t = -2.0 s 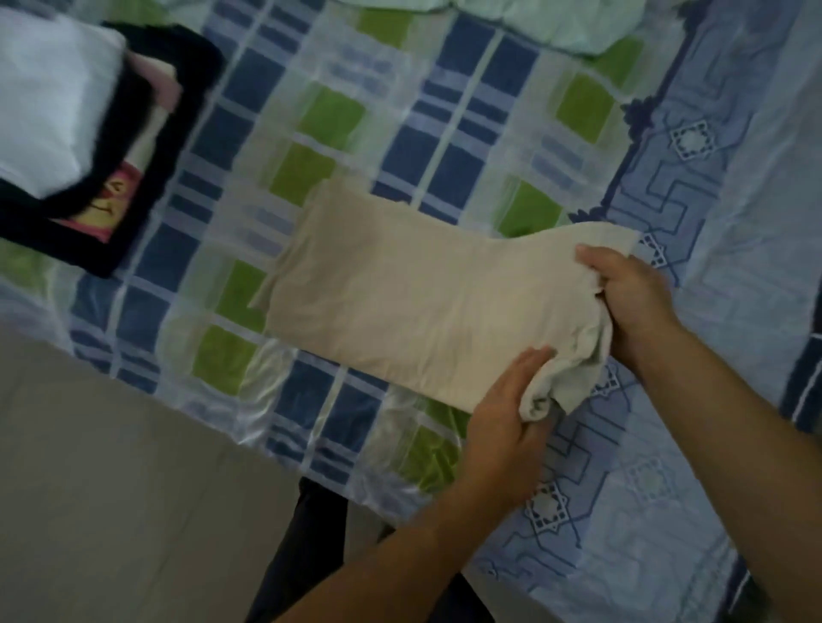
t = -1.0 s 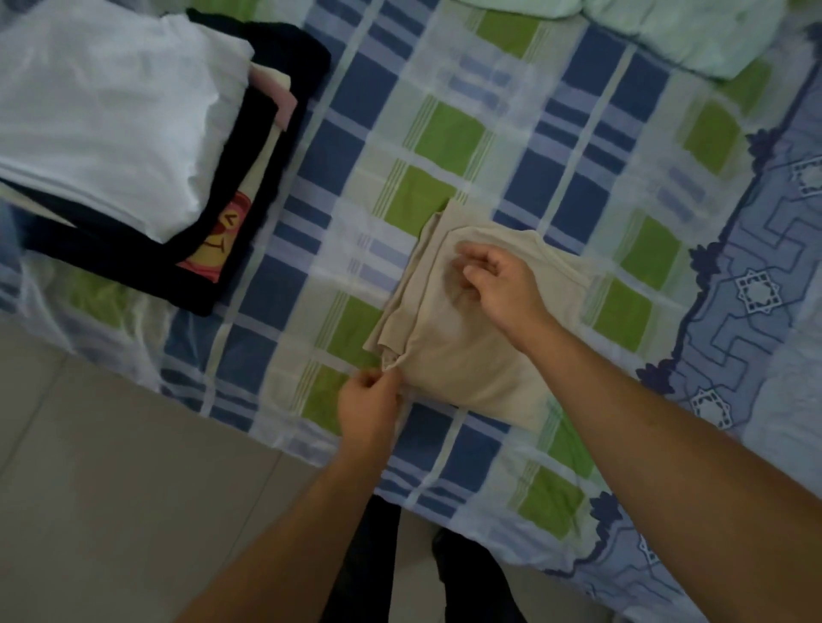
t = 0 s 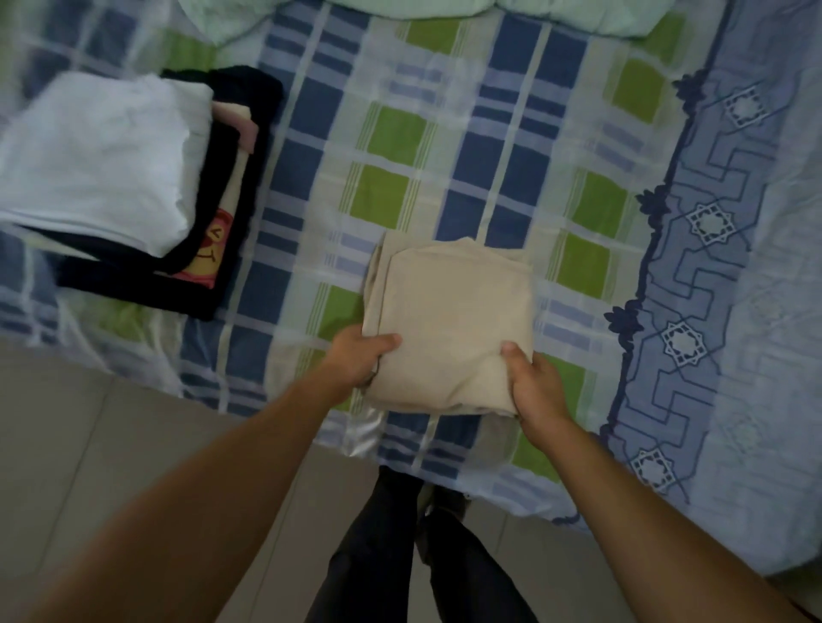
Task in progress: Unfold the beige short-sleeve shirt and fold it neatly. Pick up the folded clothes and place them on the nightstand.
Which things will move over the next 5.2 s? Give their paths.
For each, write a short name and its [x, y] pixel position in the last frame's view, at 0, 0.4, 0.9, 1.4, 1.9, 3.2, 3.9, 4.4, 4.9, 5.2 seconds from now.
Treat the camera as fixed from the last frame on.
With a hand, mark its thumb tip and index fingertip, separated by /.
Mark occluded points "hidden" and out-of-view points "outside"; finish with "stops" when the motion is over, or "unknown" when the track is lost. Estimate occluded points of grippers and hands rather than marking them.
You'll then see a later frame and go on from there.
beige short-sleeve shirt: [452, 328] [403, 425] outside [119, 153] [114, 154] [143, 170] [127, 233] outside outside outside
stack of folded black, white and pink clothes: [135, 180] [135, 180] [135, 180] [135, 180] [135, 180] [129, 225] [120, 303] outside outside outside
left hand: [399, 337]/[392, 334] [322, 429]/[323, 405] outside [34, 180]/[35, 173] [19, 181]/outside [51, 148]/[108, 184] [9, 230]/[100, 259] outside outside outside
right hand: [504, 343]/[502, 351] [484, 407]/[475, 398] [154, 172]/[142, 144] [163, 228]/[168, 215] [158, 225]/[175, 246] [171, 178]/[224, 189] [179, 239]/[228, 226] outside/[57, 225] outside outside

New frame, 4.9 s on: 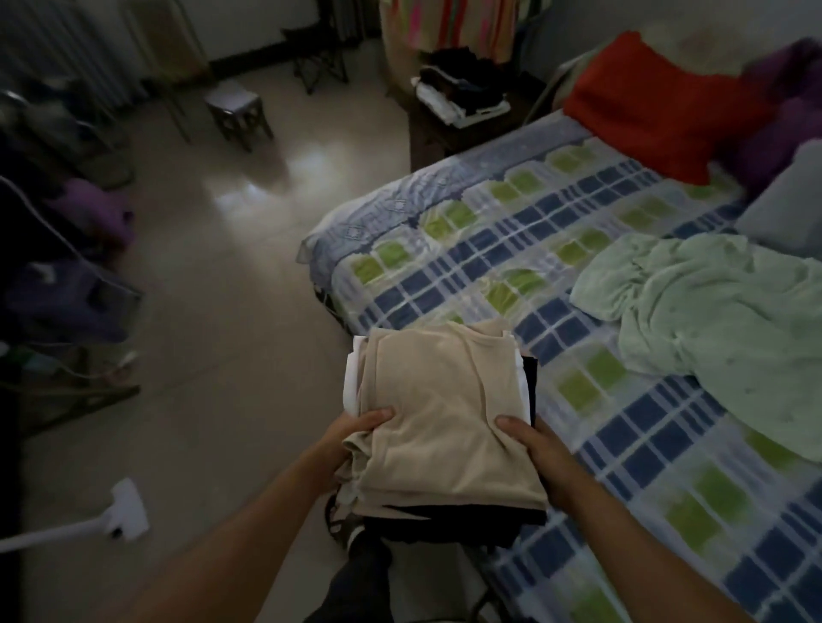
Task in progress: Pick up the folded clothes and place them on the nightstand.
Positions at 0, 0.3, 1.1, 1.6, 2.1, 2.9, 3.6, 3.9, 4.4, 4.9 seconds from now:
beige short-sleeve shirt: [443, 414] [320, 352] [207, 215] [193, 141] [196, 95] [292, 37] [373, 1] outside [477, 4] [472, 53]
stack of folded black, white and pink clothes: [443, 475] [324, 406] [218, 256] [199, 177] [186, 127] [277, 60] [352, 18] [396, 12] [456, 21] [453, 65]
left hand: [394, 415]/[391, 409] [269, 355]/[286, 361] [160, 216]/[182, 234] [155, 140]/[170, 158] [161, 83]/[175, 104] [269, 23]/[275, 44] outside/[367, 7] outside/[408, 7] outside/[458, 16] [458, 41]/[455, 58]
right hand: [495, 421]/[496, 410] [367, 348]/[373, 345] [245, 207]/[256, 216] [221, 129]/[237, 147] [215, 91]/[233, 111] [306, 38]/[315, 49] outside/[390, 18] outside/[433, 3] outside/[490, 18] [481, 47]/[489, 66]

